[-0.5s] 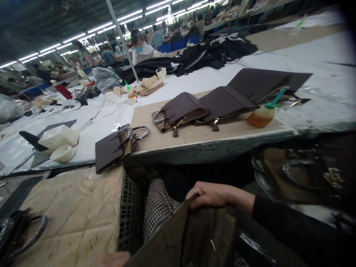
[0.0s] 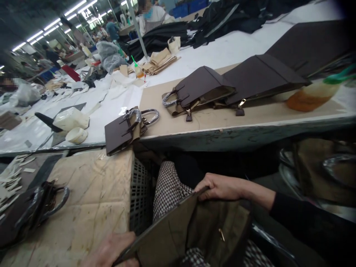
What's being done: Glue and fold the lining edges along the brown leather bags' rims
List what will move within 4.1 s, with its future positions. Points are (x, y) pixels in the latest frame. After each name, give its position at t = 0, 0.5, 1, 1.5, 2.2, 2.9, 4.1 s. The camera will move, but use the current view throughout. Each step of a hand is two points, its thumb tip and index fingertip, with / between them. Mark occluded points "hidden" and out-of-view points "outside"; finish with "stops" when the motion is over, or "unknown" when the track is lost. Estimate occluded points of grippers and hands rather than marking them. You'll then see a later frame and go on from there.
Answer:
brown leather bag with olive lining: (197, 231) (186, 225) (187, 244) (176, 241) (170, 225) (192, 210) (202, 205)
right hand: (200, 202)/(193, 203) (196, 200)/(187, 193) (156, 255)/(149, 245) (172, 213)/(182, 213) (174, 201)/(185, 202) (188, 194)/(183, 190) (192, 182)/(190, 185)

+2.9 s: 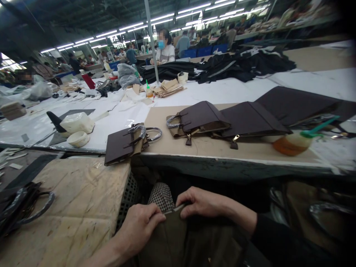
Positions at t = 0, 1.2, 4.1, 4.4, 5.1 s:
brown leather bag with olive lining: (184, 240) (195, 236) (177, 234) (177, 235) (157, 238)
left hand: (163, 215)/(161, 224) (183, 204)/(179, 215) (150, 254)/(149, 240) (154, 251)/(156, 242) (135, 246)/(138, 245)
right hand: (182, 221)/(177, 216) (187, 209)/(184, 212) unknown

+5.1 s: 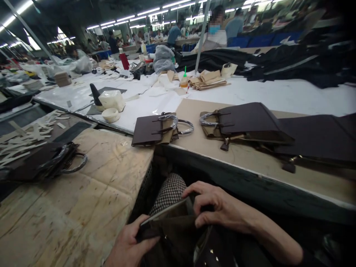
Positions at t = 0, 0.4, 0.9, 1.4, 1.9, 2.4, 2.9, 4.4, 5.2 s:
brown leather bag with olive lining: (182, 236) (176, 233) (174, 233) (180, 234) (179, 231) (176, 238) (171, 239) (184, 235) (184, 235)
left hand: (158, 233)/(158, 232) (158, 237)/(158, 237) (158, 238)/(157, 237) (159, 236)/(157, 237) (160, 235)/(157, 237) (160, 243)/(157, 246) (150, 220)/(152, 214) (165, 217)/(164, 225) (165, 222)/(164, 229)
right hand: (195, 228)/(199, 223) (186, 244)/(192, 236) (177, 233)/(170, 221) (179, 207)/(187, 214) (179, 203)/(186, 209) (176, 203)/(177, 192) (175, 202)/(176, 204) (184, 206)/(178, 198) (182, 206)/(181, 206)

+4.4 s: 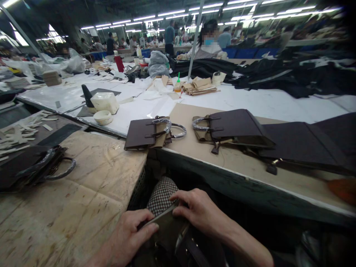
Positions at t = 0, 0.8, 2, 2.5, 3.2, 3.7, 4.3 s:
brown leather bag with olive lining: (175, 241) (176, 241) (181, 247) (163, 253) (179, 237) (194, 240) (213, 248)
left hand: (156, 223)/(155, 232) (156, 228)/(156, 236) (167, 216)/(160, 224) (167, 236)/(173, 219) (161, 240)/(175, 208) (199, 208)/(205, 199) (202, 218)/(204, 214)
right hand: (176, 211)/(170, 202) (174, 210)/(173, 211) (183, 202)/(174, 196) outside/(175, 262) (196, 260)/(197, 228) (220, 254)/(212, 230) (250, 250)/(235, 232)

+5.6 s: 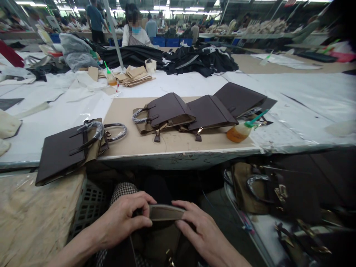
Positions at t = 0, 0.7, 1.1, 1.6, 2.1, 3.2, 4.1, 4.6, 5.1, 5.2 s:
brown leather bag with olive lining: (162, 240) (165, 242) (168, 245) (166, 239) (169, 244) (154, 242) (160, 248) (150, 251) (152, 244) (153, 243)
left hand: (151, 221)/(145, 224) (149, 212)/(145, 219) (152, 209)/(147, 216) (151, 205)/(147, 213) (152, 207)/(148, 213) (133, 222)/(134, 207) (140, 232)/(139, 209) (121, 236)/(122, 225) (126, 223)/(121, 233) (127, 223)/(122, 232)
right hand: (178, 221)/(172, 224) (185, 220)/(183, 203) (184, 219)/(180, 210) (183, 218)/(179, 209) (179, 222)/(172, 221) (154, 220)/(146, 223) (144, 224)/(145, 225) (135, 221)/(140, 227) (137, 216)/(133, 219) (138, 216)/(137, 221)

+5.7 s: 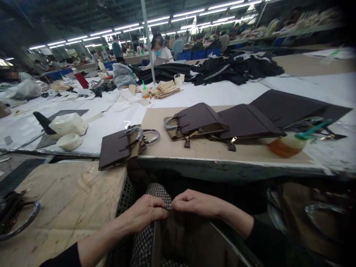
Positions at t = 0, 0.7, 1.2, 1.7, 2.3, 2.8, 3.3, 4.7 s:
brown leather bag with olive lining: (192, 240) (187, 244) outside outside outside outside outside outside
left hand: (167, 214)/(161, 221) (163, 232)/(167, 215) outside/(155, 252) outside/(149, 258) outside/(149, 250) (158, 252)/(157, 246) (154, 252)/(154, 253) (149, 258)/(148, 261)
right hand: (173, 208)/(174, 217) (178, 218)/(164, 211) (177, 242)/(169, 239) (175, 255)/(166, 243) (168, 240)/(172, 246) (166, 244)/(164, 247) (169, 260)/(158, 248) (162, 263)/(157, 260)

